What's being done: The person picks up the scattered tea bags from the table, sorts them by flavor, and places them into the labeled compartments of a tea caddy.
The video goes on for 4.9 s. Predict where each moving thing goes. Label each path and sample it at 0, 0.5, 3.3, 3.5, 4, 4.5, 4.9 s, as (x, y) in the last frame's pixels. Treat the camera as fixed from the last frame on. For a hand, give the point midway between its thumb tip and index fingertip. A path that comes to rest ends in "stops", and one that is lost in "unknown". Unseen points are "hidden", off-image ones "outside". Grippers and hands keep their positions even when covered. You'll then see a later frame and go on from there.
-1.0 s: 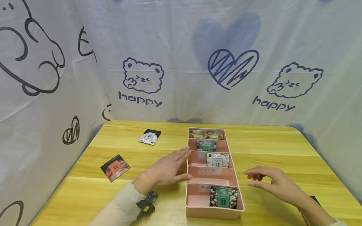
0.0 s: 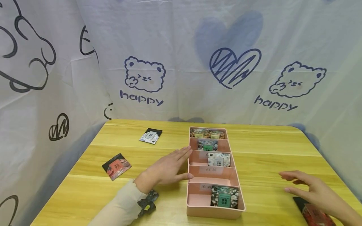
red and black tea bag: (314, 213) (314, 213) (304, 203) (304, 203) (304, 202) (305, 198) (299, 190)
right hand: (274, 176) (289, 185) (300, 195) unknown

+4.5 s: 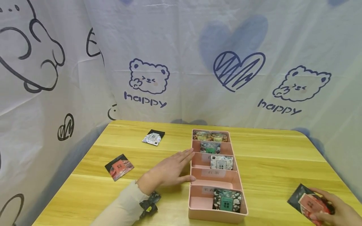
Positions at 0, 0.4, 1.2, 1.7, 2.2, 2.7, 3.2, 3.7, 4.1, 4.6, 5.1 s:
red and black tea bag: (309, 203) (304, 195) (288, 182) (277, 172) (263, 165) (249, 165) (234, 169) (228, 164) (227, 169) (225, 174) (225, 178)
right hand: (302, 194) (299, 185) (288, 169) (276, 157) (261, 150) (245, 150) (230, 153) (224, 147) (221, 152) (220, 158) (219, 163)

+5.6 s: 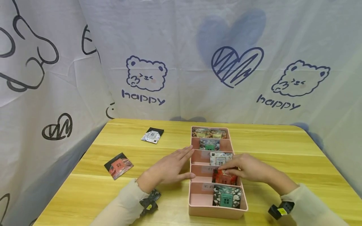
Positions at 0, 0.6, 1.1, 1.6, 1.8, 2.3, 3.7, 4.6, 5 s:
left hand: (192, 159) (193, 159) (193, 158) (192, 159) (192, 159) (193, 159) (161, 171) (157, 189) (157, 192)
right hand: (218, 168) (224, 161) (227, 159) (229, 163) (229, 168) (230, 172) stops

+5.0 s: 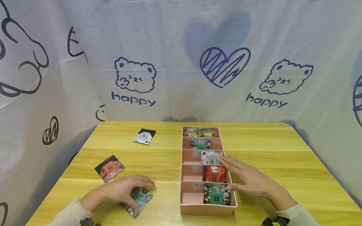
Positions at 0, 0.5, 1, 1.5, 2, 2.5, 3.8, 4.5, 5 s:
green and black floral tea bag: (136, 200) (137, 199) (137, 198) (137, 197) (138, 193) (145, 183) (162, 163) (174, 158) (186, 166)
left hand: (149, 193) (147, 195) (148, 196) (149, 192) (151, 187) (155, 177) (166, 153) (177, 148) (186, 153)

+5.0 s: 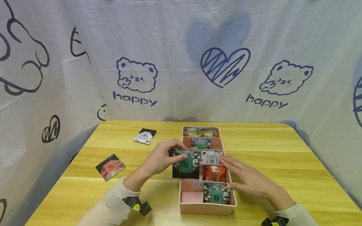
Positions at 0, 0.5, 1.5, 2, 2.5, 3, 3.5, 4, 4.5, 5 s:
green and black floral tea bag: (186, 164) (192, 173) (194, 183) (194, 188) (194, 193) stops
left hand: (186, 152) (193, 159) (196, 169) (195, 173) (195, 181) (195, 183) (192, 179) (187, 172) (174, 160) (162, 151)

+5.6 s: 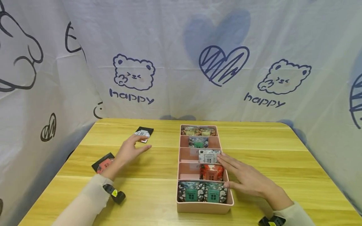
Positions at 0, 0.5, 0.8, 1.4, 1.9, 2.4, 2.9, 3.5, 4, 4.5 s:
white and black tea bag: (143, 134) (143, 134) (142, 135) (143, 134) (143, 134) (144, 134) (148, 135) (149, 136) (149, 132) (152, 129)
left hand: (150, 140) (146, 134) (144, 132) (142, 132) (142, 132) (144, 133) (147, 134) (148, 134) (146, 129) (147, 124)

